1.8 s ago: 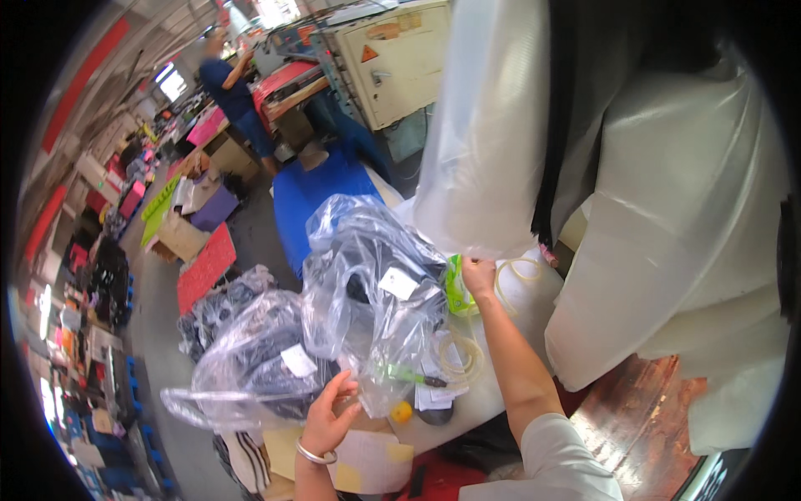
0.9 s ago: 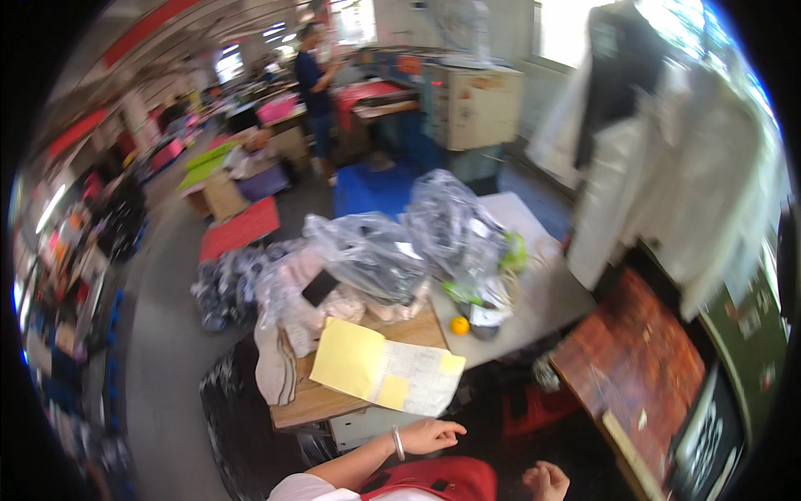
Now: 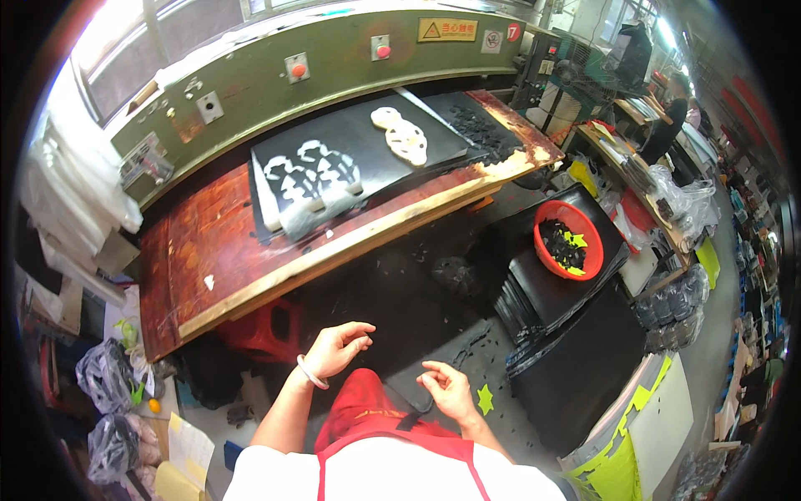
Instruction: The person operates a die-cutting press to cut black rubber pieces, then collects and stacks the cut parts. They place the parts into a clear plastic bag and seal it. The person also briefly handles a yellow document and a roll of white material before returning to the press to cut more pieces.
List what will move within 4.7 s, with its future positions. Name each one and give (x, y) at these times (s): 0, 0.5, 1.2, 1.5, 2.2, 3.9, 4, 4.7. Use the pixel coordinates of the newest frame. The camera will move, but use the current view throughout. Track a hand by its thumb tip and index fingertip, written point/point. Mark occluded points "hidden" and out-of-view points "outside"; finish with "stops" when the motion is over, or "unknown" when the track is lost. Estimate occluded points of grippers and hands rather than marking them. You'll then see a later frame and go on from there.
cream shoe-shaped cutting die: (400, 135) (400, 135) (408, 123) (495, 112) (526, 131) stops
black rubber sheet: (353, 160) (353, 160) (353, 160) (353, 160) (358, 143) (354, 161) (356, 159) (360, 146)
left hand: (365, 340)/(372, 331) (376, 208)/(370, 182) (397, 206)/(394, 178) (398, 204)/(397, 177) (334, 131)/(335, 110) (249, 178)/(261, 185) (257, 187)/(268, 194) (277, 165)/(275, 167)
right hand: (421, 378)/(421, 364) (443, 205)/(450, 192) (411, 152)/(416, 130) (494, 136)/(505, 118) (453, 133)/(461, 104) (471, 121)/(472, 124) (476, 129)/(475, 134) (464, 128)/(469, 134)

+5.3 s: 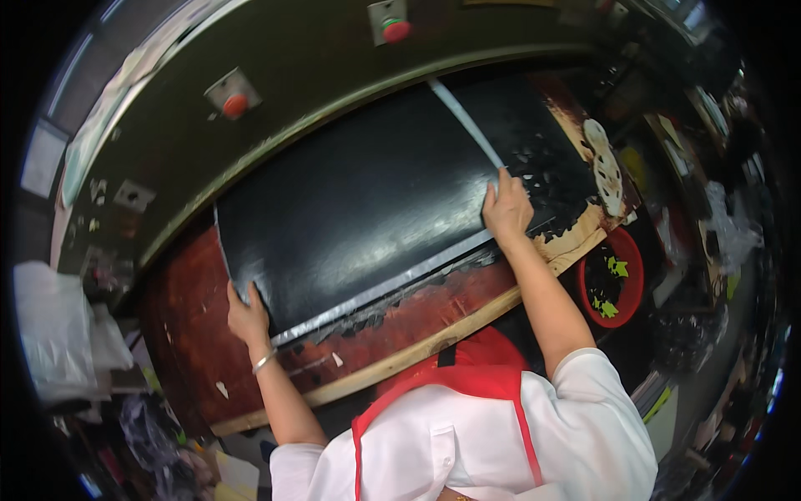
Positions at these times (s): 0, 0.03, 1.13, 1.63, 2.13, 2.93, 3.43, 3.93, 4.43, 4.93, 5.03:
cream shoe-shaped cutting die: (605, 168) (605, 168) (605, 168) (605, 168) (581, 136) (555, 184) (537, 166) (280, 240) (265, 223) (257, 183) (257, 183)
red-brown wooden sliding press table: (382, 257) (382, 257) (382, 257) (382, 257) (445, 227) (380, 234) (380, 234) (380, 234) (380, 234) (302, 221) (303, 213)
left hand: (251, 285)/(231, 283) (250, 285)/(231, 283) (438, 300)/(426, 285) (433, 310)/(422, 290) (474, 311)/(455, 293) (420, 318)/(415, 305) (262, 298)/(240, 286) (292, 299)/(262, 285) (272, 273)/(244, 252) (268, 250)/(265, 244) (266, 238)/(265, 236)
right hand: (489, 186)/(501, 169) (490, 187)/(501, 169) (634, 58)/(647, 54) (641, 59)/(650, 55) (572, 184)/(592, 145) (598, 199)/(561, 177) (574, 201)/(545, 174) (320, 290)/(311, 233) (289, 257)/(283, 203) (377, 41)/(432, 20) (378, 46)/(435, 23)

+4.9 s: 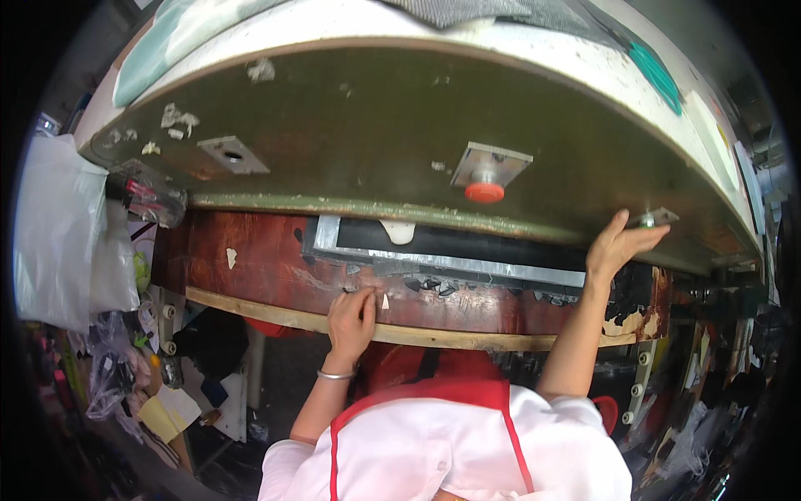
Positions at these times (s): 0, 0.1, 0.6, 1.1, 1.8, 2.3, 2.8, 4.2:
cream shoe-shaped cutting die: (399, 230) (399, 230) (399, 230) (389, 281) (410, 305) (447, 301) (449, 262) (442, 279)
red-brown wooden sliding press table: (413, 282) (419, 275) (347, 271) (365, 356) (365, 356) (365, 356) (414, 313) (413, 333)
black cut rubber piece: hidden hidden hidden hidden (406, 285) (391, 300) (383, 262) (383, 262)
left hand: (365, 296)/(365, 287) (369, 279)/(368, 275) (386, 304)/(384, 302) (352, 334)/(350, 320) (393, 368)/(392, 354) (379, 376)/(378, 351) (368, 337)/(370, 321) (390, 350)/(393, 338)
right hand: (621, 207)/(665, 229) (618, 212)/(665, 235) (512, 324)/(514, 319) (386, 336)/(405, 286) (423, 361)/(445, 302) (436, 360)/(468, 322) (589, 248)/(635, 248) (426, 333)/(461, 288)

